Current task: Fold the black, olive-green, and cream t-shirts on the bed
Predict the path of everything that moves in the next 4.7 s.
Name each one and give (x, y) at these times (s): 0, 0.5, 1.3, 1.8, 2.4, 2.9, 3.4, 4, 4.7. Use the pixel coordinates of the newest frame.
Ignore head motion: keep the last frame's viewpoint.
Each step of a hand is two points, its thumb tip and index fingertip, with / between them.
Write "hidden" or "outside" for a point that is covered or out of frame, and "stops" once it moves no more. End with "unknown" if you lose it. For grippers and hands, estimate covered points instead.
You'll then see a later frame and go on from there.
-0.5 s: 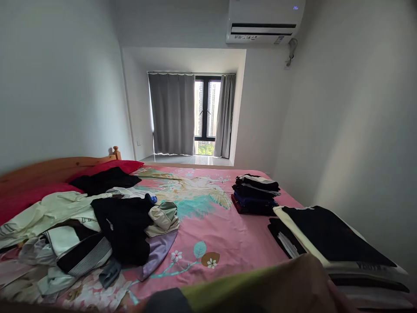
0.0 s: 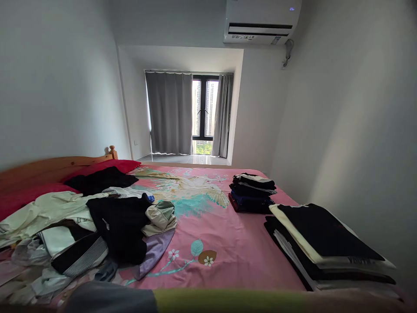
olive-green t-shirt with tan and gray sleeves: hidden (208, 261) (209, 271) (211, 283) (211, 277) (233, 244) (255, 211) (215, 256) (214, 257)

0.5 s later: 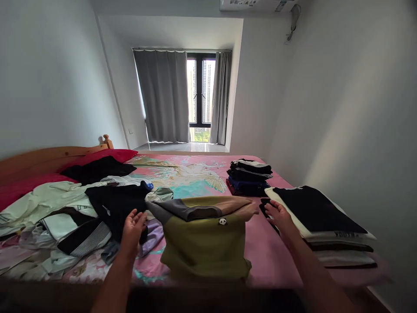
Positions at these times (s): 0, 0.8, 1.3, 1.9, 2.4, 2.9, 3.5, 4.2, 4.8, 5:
olive-green t-shirt with tan and gray sleeves: (205, 239) (207, 248) (209, 257) (208, 253) (228, 224) (249, 194) (211, 235) stops
right hand: (266, 206)/(267, 203) (247, 274)/(246, 268) (257, 302)/(257, 292) (284, 272)/(284, 266) unknown

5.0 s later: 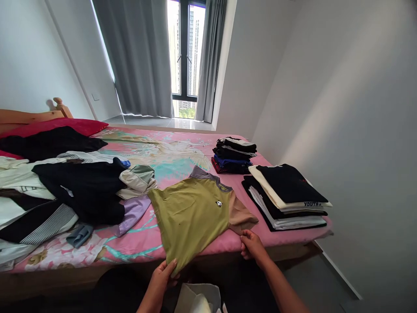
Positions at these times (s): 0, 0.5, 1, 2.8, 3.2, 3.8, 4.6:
olive-green t-shirt with tan and gray sleeves: (192, 215) (193, 215) (192, 214) hidden (205, 209) (199, 216) (201, 215)
left hand: (178, 259)/(176, 262) (179, 261)/(176, 262) (181, 264)/(177, 270) unknown

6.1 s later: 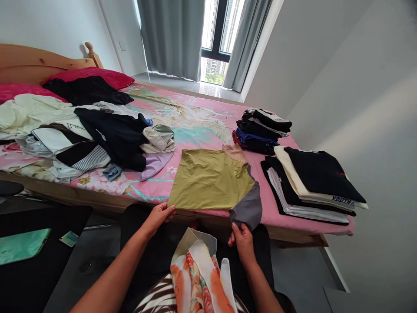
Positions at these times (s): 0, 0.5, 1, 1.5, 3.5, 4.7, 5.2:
left hand: (177, 207)/(173, 210) (176, 200)/(174, 207) (175, 200)/(171, 208) (176, 201)/(170, 211) (183, 144)/(181, 149) (183, 148)/(183, 141) (183, 142)/(183, 144)
right hand: (232, 224)/(232, 228) (262, 215)/(262, 214) (256, 182)/(257, 186) (261, 183)/(259, 188) (228, 165)/(228, 160) (216, 145)/(222, 150) (225, 142)/(225, 147)

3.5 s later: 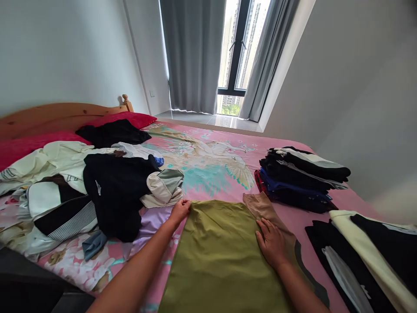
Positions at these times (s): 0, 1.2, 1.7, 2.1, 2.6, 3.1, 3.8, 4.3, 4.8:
olive-green t-shirt with tan and gray sleeves: (225, 259) (223, 242) (227, 242) (225, 244) (230, 247) (228, 245) (227, 257) stops
left hand: (193, 199)/(191, 203) (194, 199)/(196, 189) (195, 192)/(196, 192) (193, 191)/(194, 190) (194, 193)/(195, 192) (193, 191)/(193, 189) (203, 205)/(204, 194) (201, 203)/(201, 193) (208, 265)/(213, 241)
right hand: (259, 232)/(257, 222) (238, 196)/(247, 203) (250, 191)/(251, 197) (245, 190)/(247, 194) (262, 197)/(264, 202) (262, 194)/(266, 193) (255, 213)/(259, 204) (275, 236)/(279, 226) (284, 259)/(288, 243)

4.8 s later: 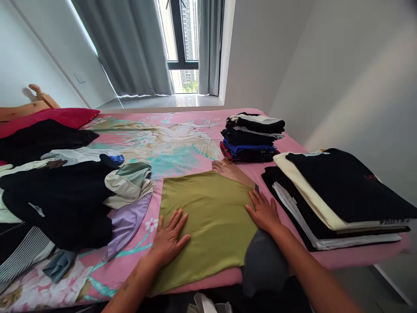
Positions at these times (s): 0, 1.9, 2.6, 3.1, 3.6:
olive-green t-shirt with tan and gray sleeves: (207, 224) (207, 204) (209, 208) (210, 220) (210, 217)
left hand: (188, 235)/(189, 215) (165, 231)/(156, 240) (162, 254)/(149, 261) (155, 264)/(142, 281) (158, 270)/(142, 282)
right hand: (246, 205)/(248, 193) (270, 203)/(271, 212) (275, 228)/(281, 237) (280, 246)/(287, 259) (280, 250)/(289, 260)

